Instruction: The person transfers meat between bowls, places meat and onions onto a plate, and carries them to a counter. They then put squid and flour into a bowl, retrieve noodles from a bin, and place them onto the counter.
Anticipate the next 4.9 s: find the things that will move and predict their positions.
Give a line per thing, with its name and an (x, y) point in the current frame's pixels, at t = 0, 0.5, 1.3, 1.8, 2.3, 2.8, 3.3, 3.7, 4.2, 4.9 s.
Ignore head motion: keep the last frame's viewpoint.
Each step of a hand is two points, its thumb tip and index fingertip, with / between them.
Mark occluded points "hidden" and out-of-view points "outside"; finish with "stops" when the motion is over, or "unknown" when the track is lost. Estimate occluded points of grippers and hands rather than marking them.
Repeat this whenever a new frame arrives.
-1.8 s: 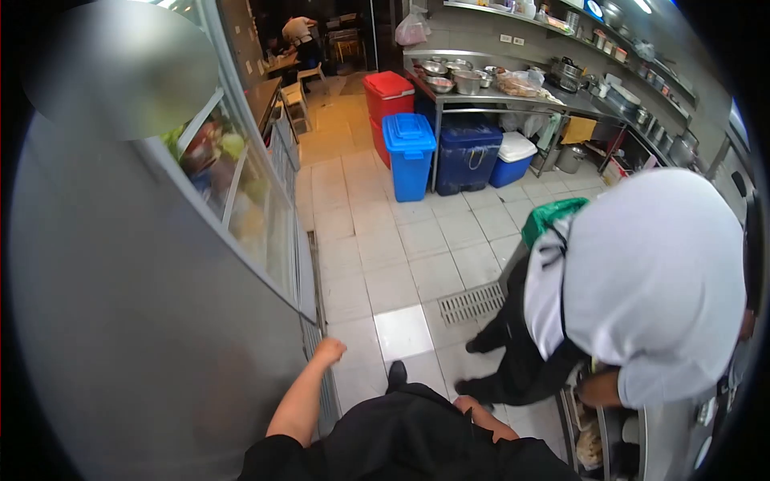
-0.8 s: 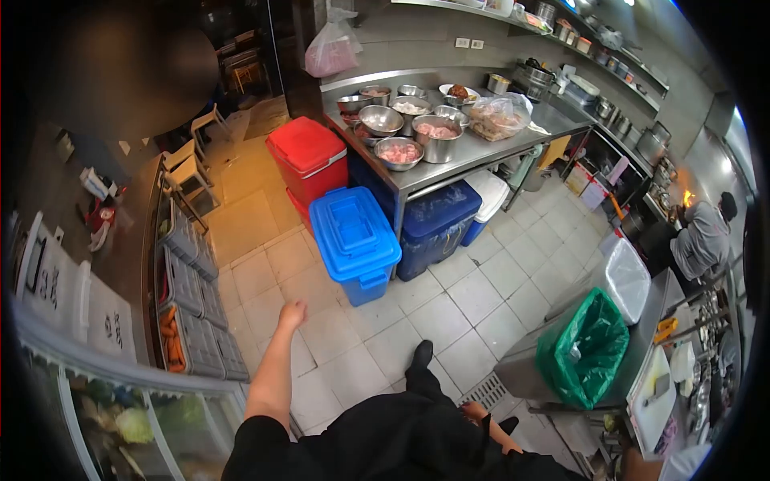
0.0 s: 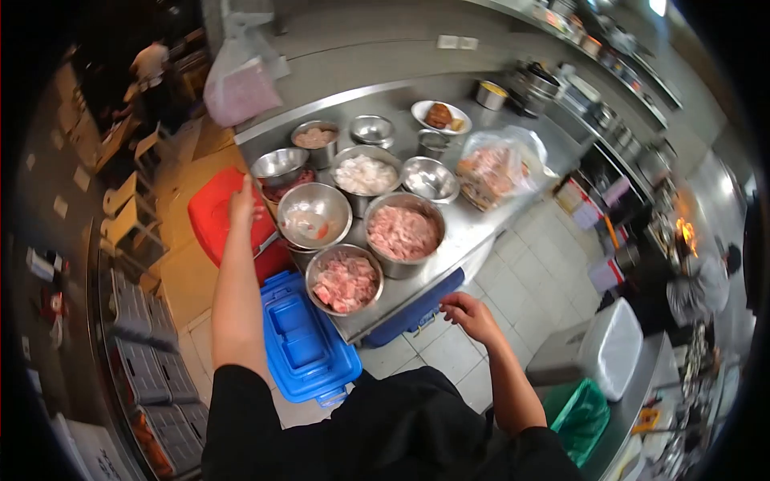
small steel bowl: (279, 165) (241, 165) (239, 188) (228, 199) (233, 204) (250, 192) (246, 176) (337, 160) (523, 199) (549, 165)
handful of raw red meat slices: hidden (285, 171) (271, 149) (237, 206) (238, 212) (256, 197) (249, 184) (342, 169) (529, 195) (551, 164)
left hand: (246, 172)/(253, 189) (223, 183)/(227, 185) (217, 198)/(218, 205) (209, 214)/(214, 219) (209, 216)/(212, 222) (228, 206)/(230, 212) (219, 185)/(219, 193) (303, 159)/(305, 166) (441, 150)/(433, 147) (421, 149)/(417, 145)
right hand: (449, 304)/(444, 299) (308, 172)/(296, 162) (274, 154)/(266, 147) (299, 186)/(288, 185) (282, 160)/(278, 157) (272, 164)/(268, 162) (262, 138)/(261, 142) (361, 139)/(348, 125) (546, 185)/(539, 181) (562, 167)/(563, 168)

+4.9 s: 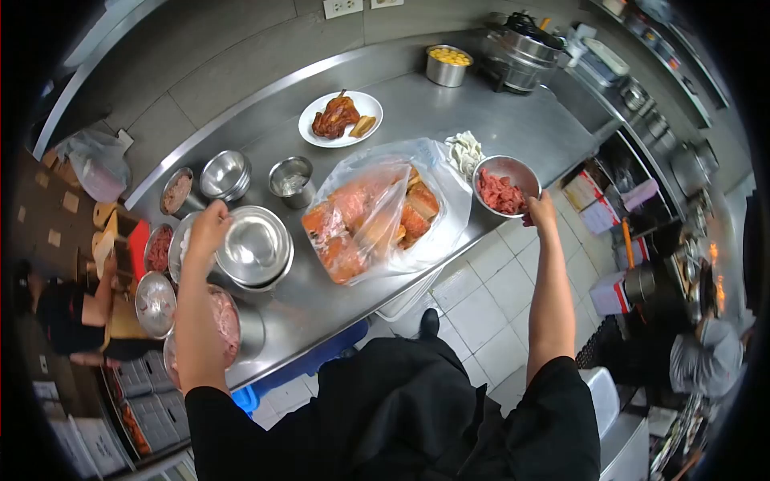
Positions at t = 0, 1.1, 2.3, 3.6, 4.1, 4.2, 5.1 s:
small steel bowl: (507, 186) (475, 173) stops
handful of raw red meat slices: (500, 192) hidden (477, 184) stops
medium steel bowl: (253, 245) (319, 301) (326, 289) (305, 309) (311, 312) (312, 317) (264, 211)
clear plastic bag of pork: (385, 210) (385, 210) (362, 216) (373, 227) stops
reddish pork belly piece: (385, 231) (385, 231) (416, 207) (309, 315) (317, 316) (316, 321) (270, 221)
metal spoon: (292, 184) (292, 184) (292, 184) (292, 184) (288, 188) (289, 178) (268, 182)
left hand: (230, 221)/(223, 218) (319, 279)/(312, 269) (420, 230)/(401, 192) (319, 337)/(286, 311) (290, 339)/(291, 350) (288, 344)/(290, 358) (234, 235)/(235, 244)
right hand: (529, 193)/(532, 192) (444, 186)/(435, 183) (441, 205)/(419, 174) (324, 307)/(308, 297) (298, 187)/(286, 184) (286, 173)/(284, 171) (271, 154)/(270, 163)

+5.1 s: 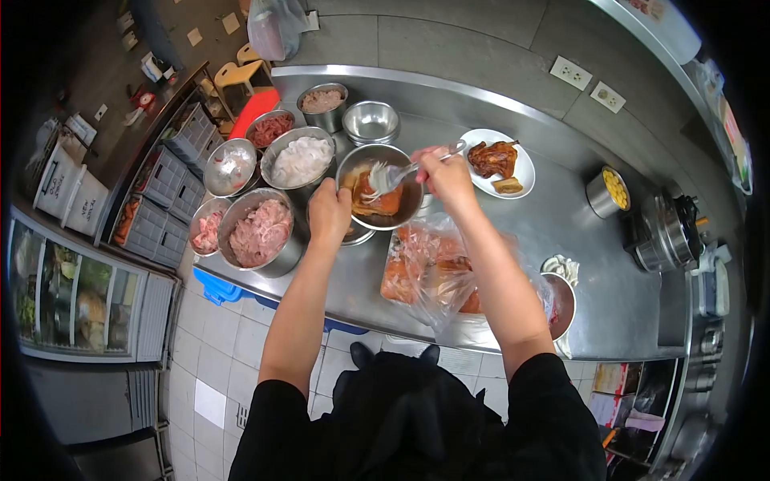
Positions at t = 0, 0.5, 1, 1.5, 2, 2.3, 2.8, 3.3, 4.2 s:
medium steel bowl: (379, 186) (312, 250) (348, 287) (347, 287) (347, 287) (347, 287) (337, 286) (326, 296) (291, 259)
reddish pork belly piece: (377, 197) (314, 258) (350, 291) (348, 294) (348, 294) (348, 294) (336, 298) (316, 309) (285, 273)
golden pork belly piece: hidden hidden (440, 290) (440, 290) (438, 282) (449, 284) (364, 271) (322, 285) (302, 237)
metal spoon: (403, 171) (431, 163) (439, 182) (439, 182) (439, 182) (439, 182) (439, 182) (439, 182) (424, 182)
left hand: (340, 185)/(335, 192) (273, 262)/(273, 266) (332, 294)/(331, 293) (439, 298)/(436, 283) (440, 298)/(433, 280) (443, 303)/(432, 288) (305, 294)/(300, 298) (290, 307)/(290, 313) (255, 275)/(258, 280)
right hand: (425, 155)/(418, 160) (446, 145)/(442, 149) (518, 218)/(509, 210) (471, 290)/(468, 289) (452, 285)/(460, 280) (460, 280)/(458, 268) (364, 282)/(371, 254) (314, 296)/(328, 262) (429, 163)/(434, 165)

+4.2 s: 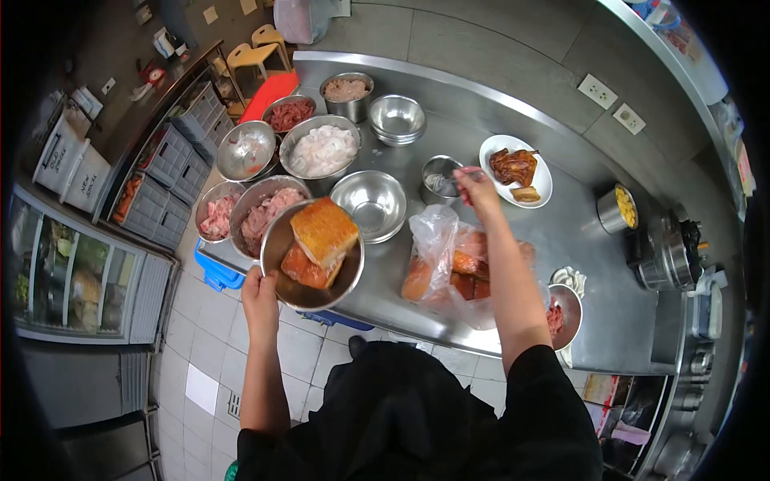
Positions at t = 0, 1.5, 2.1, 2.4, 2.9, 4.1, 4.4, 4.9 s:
medium steel bowl: (312, 254) (355, 221) (365, 288) stops
reddish pork belly piece: (306, 268) (330, 224) (350, 291) (349, 289) (349, 289) hidden hidden hidden
golden pork belly piece: (324, 231) (371, 204) (372, 268) (371, 265) (371, 265) hidden hidden hidden
small shiny steel bowl: (396, 115) (396, 115) (397, 115) (400, 117) (408, 106) (246, 103) (243, 104) (272, 109)
left hand: (273, 269)/(276, 274) (298, 210)/(295, 217) (325, 294)/(324, 301) (309, 301)/(307, 304) (226, 323)/(233, 324) (225, 104)/(233, 104) (223, 103)/(230, 104) (253, 102)/(259, 102)
right hand: (458, 166)/(461, 168) (460, 158)/(456, 151) (426, 117)/(432, 120) (431, 117)/(432, 120) (425, 92)/(429, 90) (341, 122)/(349, 122) (342, 131)/(348, 126) (348, 130)/(358, 127)

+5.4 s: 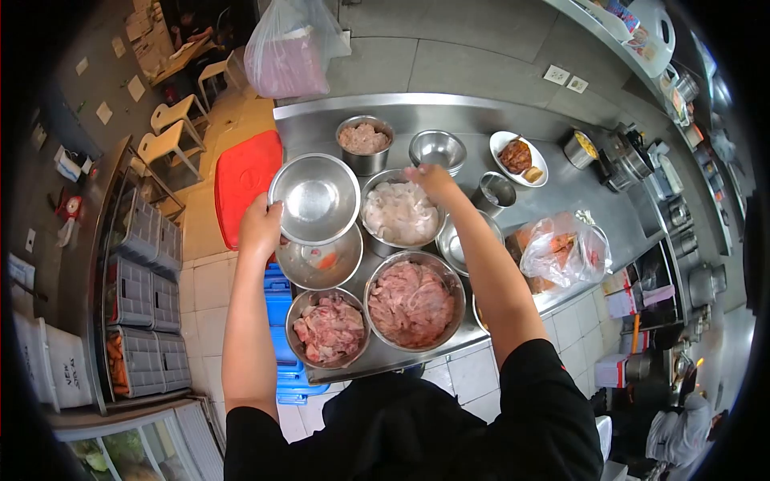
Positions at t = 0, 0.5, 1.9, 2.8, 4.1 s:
small steel bowl: (597, 245) (597, 245) (597, 245) (591, 424) outside
handful of raw red meat slices: hidden hidden (580, 254) (581, 423) hidden
medium steel bowl: (480, 311) (480, 311) (569, 416) outside hidden
reddish pork belly piece: hidden hidden (569, 420) outside outside
golden pork belly piece: hidden hidden (589, 408) outside hidden
small shiny steel bowl: (314, 198) (400, 222) (599, 238) (605, 421) hidden
white squid pieces: (413, 183) (398, 226) (588, 234) (604, 407) outside
left hand: (280, 198)/(281, 197) (362, 204)/(366, 204) (585, 217)/(578, 214) (610, 400)/(612, 400) outside
right hand: (406, 167)/(418, 170) (396, 199)/(397, 187) (575, 432)/(577, 429) outside unknown

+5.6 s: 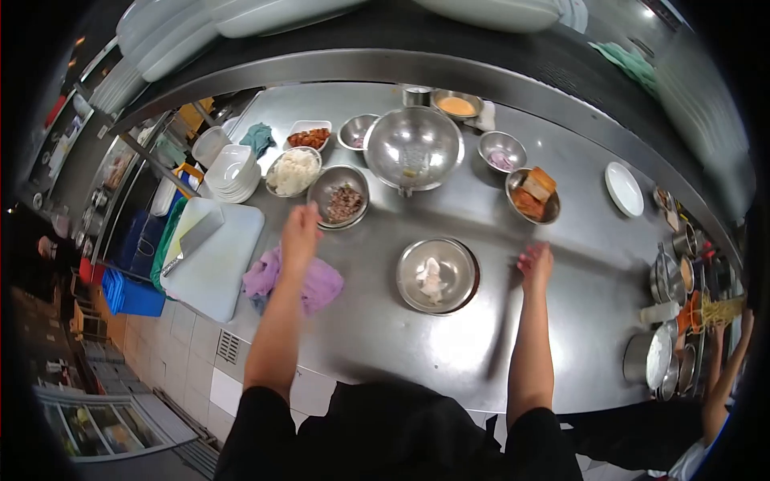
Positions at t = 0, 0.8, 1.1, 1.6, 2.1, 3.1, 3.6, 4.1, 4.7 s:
white square plate of glazed meat: (309, 137) (304, 130) (293, 116) (376, 299) (382, 302) stops
steel onion bowl: (359, 132) (359, 132) (359, 132) (359, 132) (359, 131) (324, 226) (353, 241) (379, 289) (366, 255)
sliced red onion rings: (357, 141) (357, 141) (357, 141) (357, 141) (359, 140) (324, 226) (349, 239) (357, 291) (359, 309)
metal tongs: (408, 176) (408, 176) (408, 176) (408, 176) (408, 176) (407, 166) (411, 252) (398, 319) (385, 320)
left hand: (314, 203)/(315, 211) (287, 129)/(290, 131) (267, 122)/(273, 120) (340, 272)/(349, 273) (347, 121)/(341, 125) (296, 215)/(287, 225) (327, 228)/(319, 234) (351, 274)/(351, 265) (333, 250)/(329, 246)
right hand: (548, 239)/(537, 241) (398, 244)/(397, 241) (370, 290)/(371, 288) (438, 286)/(433, 289) (329, 288)/(332, 278) (402, 185)/(421, 186) (400, 292)/(422, 271) (404, 338)/(417, 316) (400, 345)/(414, 318)

